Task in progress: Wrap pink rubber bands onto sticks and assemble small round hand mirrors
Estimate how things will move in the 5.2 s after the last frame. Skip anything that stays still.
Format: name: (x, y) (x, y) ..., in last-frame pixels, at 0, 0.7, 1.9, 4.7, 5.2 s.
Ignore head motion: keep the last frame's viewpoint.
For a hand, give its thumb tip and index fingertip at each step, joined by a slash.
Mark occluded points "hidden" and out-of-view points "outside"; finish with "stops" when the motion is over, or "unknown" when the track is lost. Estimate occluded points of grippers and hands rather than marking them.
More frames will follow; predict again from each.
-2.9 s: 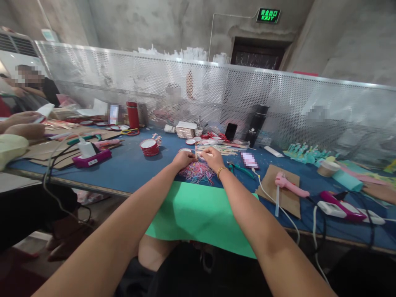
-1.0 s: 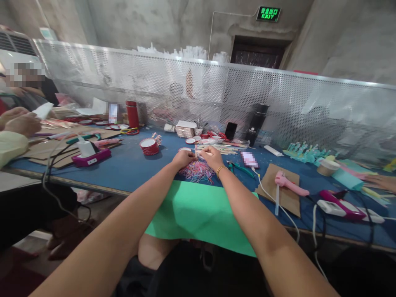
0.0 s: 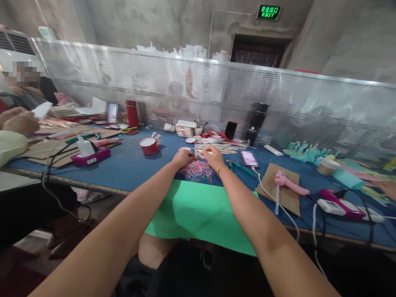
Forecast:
short pale wooden stick: (208, 151) (208, 150) (210, 150) (216, 147) (215, 149)

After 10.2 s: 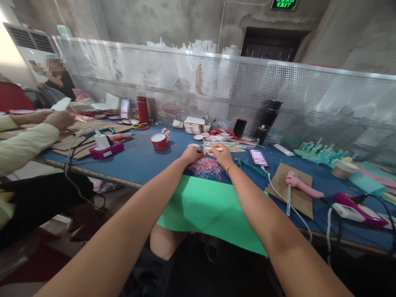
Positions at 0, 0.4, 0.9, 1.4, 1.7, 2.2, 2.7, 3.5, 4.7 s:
short pale wooden stick: (218, 148) (219, 148) (219, 148) (218, 149) (218, 148) (220, 148) (219, 148) (218, 148) (226, 149)
right hand: (212, 149)/(211, 149) (212, 149)/(211, 149) (213, 149)/(211, 148) (212, 149)/(210, 149) (212, 149)/(211, 148) (213, 148)/(211, 148) (212, 148)/(211, 148) (212, 148)/(211, 148) (223, 151)/(220, 149)

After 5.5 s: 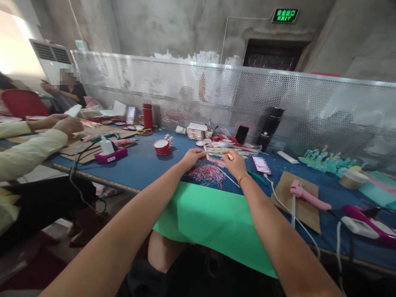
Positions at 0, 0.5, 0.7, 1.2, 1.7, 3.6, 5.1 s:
short pale wooden stick: (229, 156) (223, 159) (222, 159) (221, 159) (232, 150) hidden hidden
right hand: (224, 156)/(222, 155) (212, 160)/(215, 158) (212, 161)/(215, 158) (213, 160)/(215, 158) (233, 154)/(230, 148) (224, 162)/(223, 162) (251, 161)/(246, 160)

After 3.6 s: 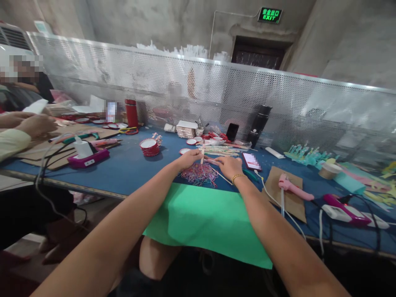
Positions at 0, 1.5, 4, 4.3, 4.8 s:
pink hot glue gun: (293, 188) (293, 188) (217, 155) (219, 154) (222, 162)
flat wooden handle stick: (202, 156) (195, 150) (201, 155) (199, 155) (197, 156)
left hand: (207, 155)/(202, 160) (200, 150)/(197, 153) (199, 146)/(201, 147) (197, 145)/(197, 147) (196, 147)/(196, 149)
right hand: (216, 161)/(215, 161) (242, 159)/(238, 158) (200, 159)/(210, 161) (206, 155)/(210, 158) (218, 161)/(214, 162)

